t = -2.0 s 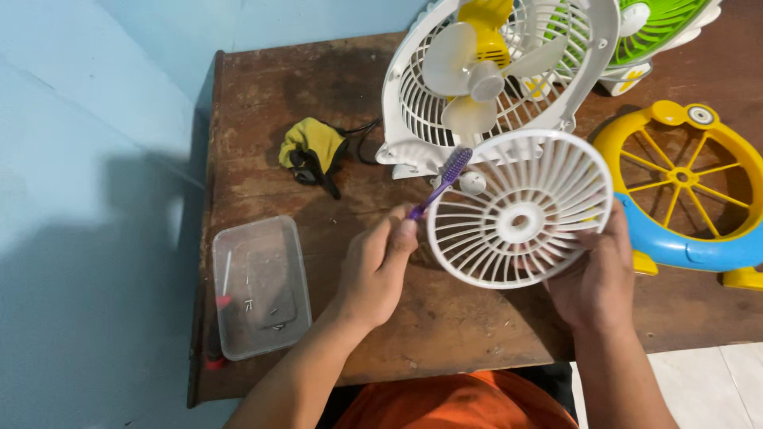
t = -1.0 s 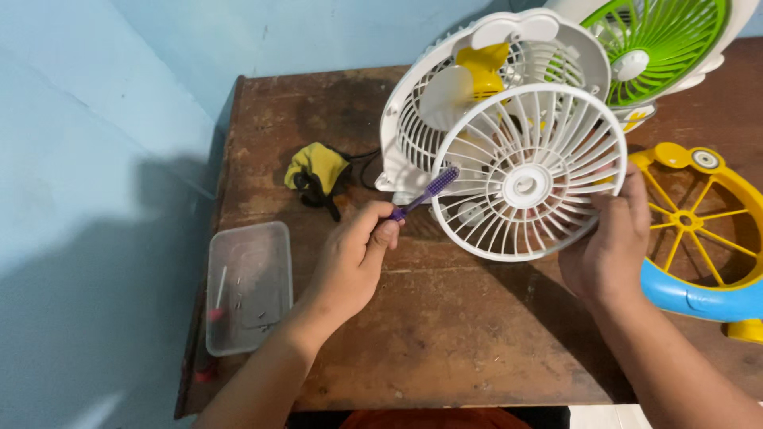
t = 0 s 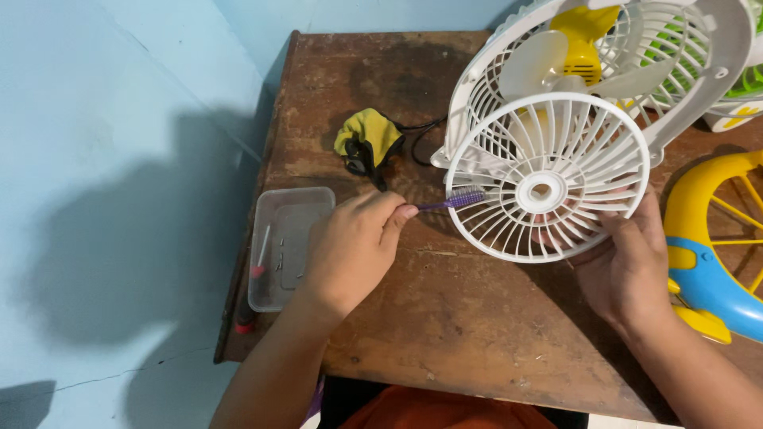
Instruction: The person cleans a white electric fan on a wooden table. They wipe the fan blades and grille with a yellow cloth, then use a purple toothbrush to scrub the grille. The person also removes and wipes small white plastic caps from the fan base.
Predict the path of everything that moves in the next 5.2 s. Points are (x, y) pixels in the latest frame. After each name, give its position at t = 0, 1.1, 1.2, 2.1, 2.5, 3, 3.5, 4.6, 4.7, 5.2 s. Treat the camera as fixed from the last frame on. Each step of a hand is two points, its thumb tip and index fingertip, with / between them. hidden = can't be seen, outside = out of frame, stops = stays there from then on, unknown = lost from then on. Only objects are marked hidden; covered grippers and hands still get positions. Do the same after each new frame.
left hand: (413, 210)/(400, 213) (426, 212)/(419, 205) (414, 207)/(409, 200) (413, 208)/(406, 207) (421, 213)/(414, 223) (423, 211)/(413, 219) (424, 212)/(414, 222) (421, 213)/(408, 216) (426, 216)/(420, 216) (426, 210)/(422, 201)
right hand: (604, 216)/(612, 167) (595, 215)/(601, 154) (597, 214)/(602, 154) (607, 205)/(611, 150) (608, 207)/(616, 145) (615, 205)/(622, 147) (618, 208)/(624, 156) (619, 203)/(626, 151) (612, 203)/(618, 151) (608, 207)/(615, 150)

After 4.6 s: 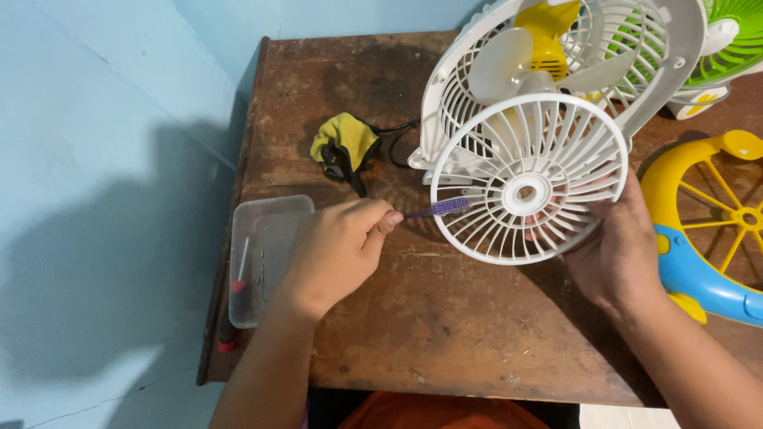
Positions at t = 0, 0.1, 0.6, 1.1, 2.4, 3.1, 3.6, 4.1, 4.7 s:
left hand: (399, 218)/(387, 222) (404, 221)/(398, 222) (402, 215)/(399, 206) (399, 210)/(395, 205) (402, 218)/(397, 209) (401, 209)/(399, 200) (390, 206)/(397, 197) stops
right hand: (589, 199)/(593, 149) (582, 200)/(585, 149) (578, 203)/(582, 149) (584, 201)/(585, 149) (599, 204)/(612, 145) (595, 209)/(604, 146) (589, 206)/(595, 145) (590, 210)/(598, 146) (591, 211)/(602, 144)

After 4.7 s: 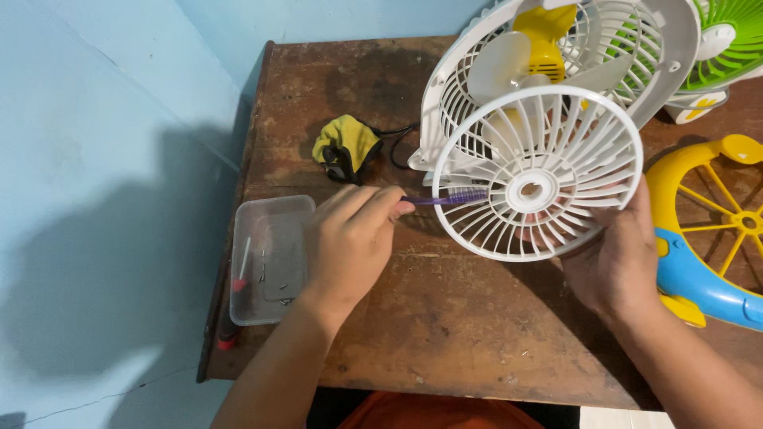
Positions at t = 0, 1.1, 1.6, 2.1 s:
left hand: (395, 206)/(400, 197) (406, 217)/(402, 225) (413, 218)/(404, 217) (410, 218)/(407, 225)
right hand: (593, 211)/(604, 146) (599, 201)/(604, 144) (601, 198)/(606, 146) (596, 202)/(599, 151)

